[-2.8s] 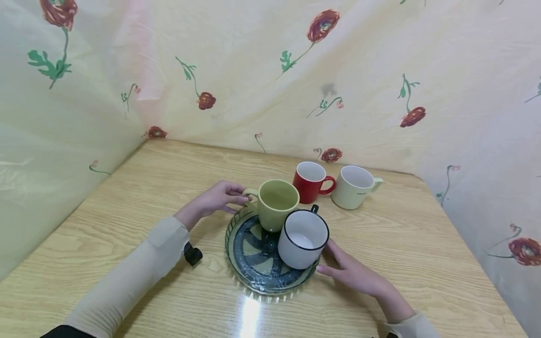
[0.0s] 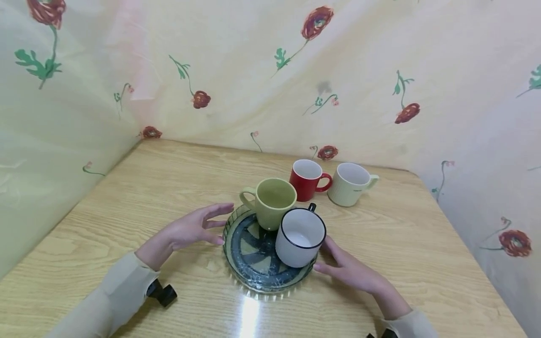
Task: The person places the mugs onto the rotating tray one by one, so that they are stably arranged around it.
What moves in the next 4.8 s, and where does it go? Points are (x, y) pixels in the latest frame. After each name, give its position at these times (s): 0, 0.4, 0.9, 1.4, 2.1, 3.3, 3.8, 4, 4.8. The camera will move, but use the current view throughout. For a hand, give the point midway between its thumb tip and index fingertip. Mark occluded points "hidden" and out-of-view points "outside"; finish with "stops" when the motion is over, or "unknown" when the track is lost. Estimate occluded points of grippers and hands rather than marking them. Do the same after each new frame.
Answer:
pale mint mug with lettering: (349, 184) (349, 184) (349, 184) (349, 184) (349, 184) (350, 186) (350, 188) (351, 187) (356, 193)
right hand: (323, 245) (323, 244) (328, 237) (379, 195) (393, 179) (385, 181) (385, 187) (384, 187) (389, 198)

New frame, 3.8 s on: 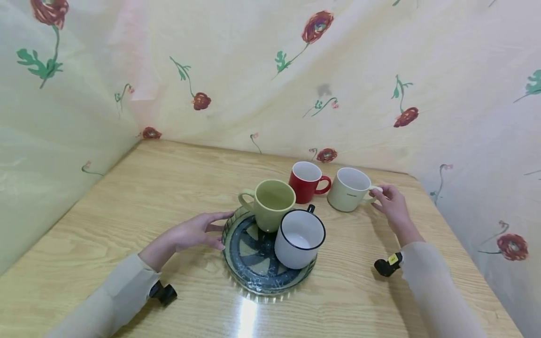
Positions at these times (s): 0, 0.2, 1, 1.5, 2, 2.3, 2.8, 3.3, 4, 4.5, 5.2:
pale mint mug with lettering: (349, 190) (350, 189) (355, 195) (358, 208) (357, 221) (360, 227) (357, 237) (351, 238) (350, 239) (348, 232) (343, 243)
olive green mug: (274, 205) (274, 205) (274, 205) (274, 205) (274, 205) (274, 205) (272, 204) (269, 203) (267, 204) (262, 205) (261, 205)
white mug with black rim: (300, 238) (300, 238) (300, 238) (300, 238) (300, 238) (300, 238) (301, 237) (300, 233) (300, 231) (299, 227) (298, 226)
right hand: (383, 189) (382, 190) (388, 200) (394, 213) (396, 229) (401, 236) (401, 245) (394, 245) (395, 245) (391, 241) (387, 250)

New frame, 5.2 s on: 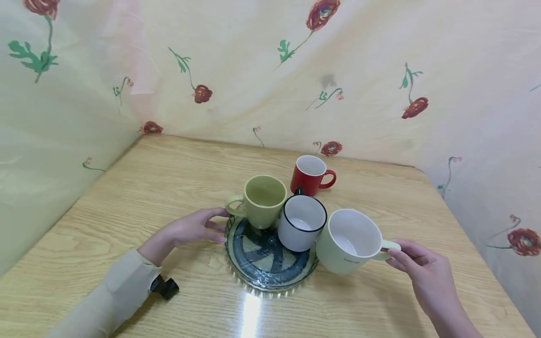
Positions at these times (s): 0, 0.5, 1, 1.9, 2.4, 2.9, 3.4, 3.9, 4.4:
pale mint mug with lettering: (350, 241) (347, 239) (338, 238) (313, 243) (303, 243) (299, 247) stops
olive green mug: (265, 201) (262, 201) (256, 205) (252, 208) stops
white mug with black rim: (303, 223) (301, 220) (297, 215) (293, 206) stops
right hand: (395, 247) (392, 247) (382, 243) (359, 242) (348, 240) (341, 240) (338, 240) (337, 238) (333, 228)

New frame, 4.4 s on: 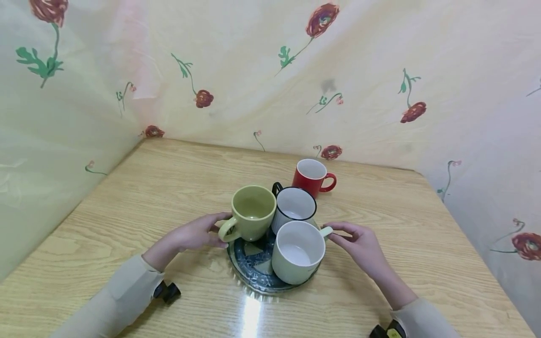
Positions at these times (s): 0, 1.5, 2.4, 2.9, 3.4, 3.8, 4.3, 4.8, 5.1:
pale mint mug with lettering: (298, 252) (298, 251) (303, 246) (305, 241) stops
olive green mug: (253, 212) (252, 213) (249, 219) (247, 223) stops
white mug with black rim: (294, 209) (293, 209) (287, 207) (282, 204) stops
right hand: (334, 230) (325, 214) (320, 206) (316, 201) (315, 198) (347, 178) (345, 178) (341, 184) (340, 187)

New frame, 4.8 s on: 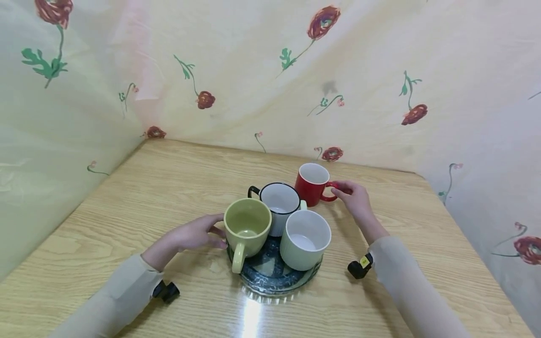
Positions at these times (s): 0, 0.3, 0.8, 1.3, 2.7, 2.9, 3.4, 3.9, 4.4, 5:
pale mint mug with lettering: (306, 239) (306, 239) (306, 239) (306, 239) (306, 239) (306, 239) (306, 239) (306, 234) (305, 224) (304, 221)
red mug: (313, 184) (313, 185) (318, 188) (338, 197) (356, 248) (355, 255) (344, 273) (326, 277) (325, 263) (315, 260)
olive green mug: (248, 227) (248, 227) (248, 227) (248, 227) (248, 227) (248, 227) (248, 227) (248, 232) (252, 242) (254, 246)
white mug with black rim: (280, 205) (280, 205) (280, 205) (280, 205) (280, 205) (280, 205) (280, 205) (277, 204) (267, 203) (264, 204)
right hand: (342, 186) (341, 188) (345, 194) (369, 204) (396, 259) (397, 266) (386, 280) (370, 282) (367, 272) (357, 265)

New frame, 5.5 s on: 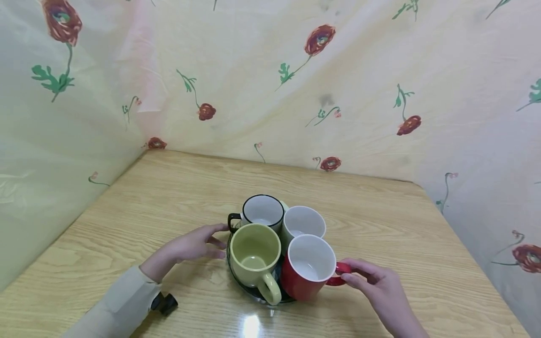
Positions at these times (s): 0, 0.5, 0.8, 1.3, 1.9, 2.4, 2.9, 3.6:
right hand: (350, 270) (349, 264) (348, 261) (345, 254) (344, 252) (337, 251) (330, 250) (330, 241)

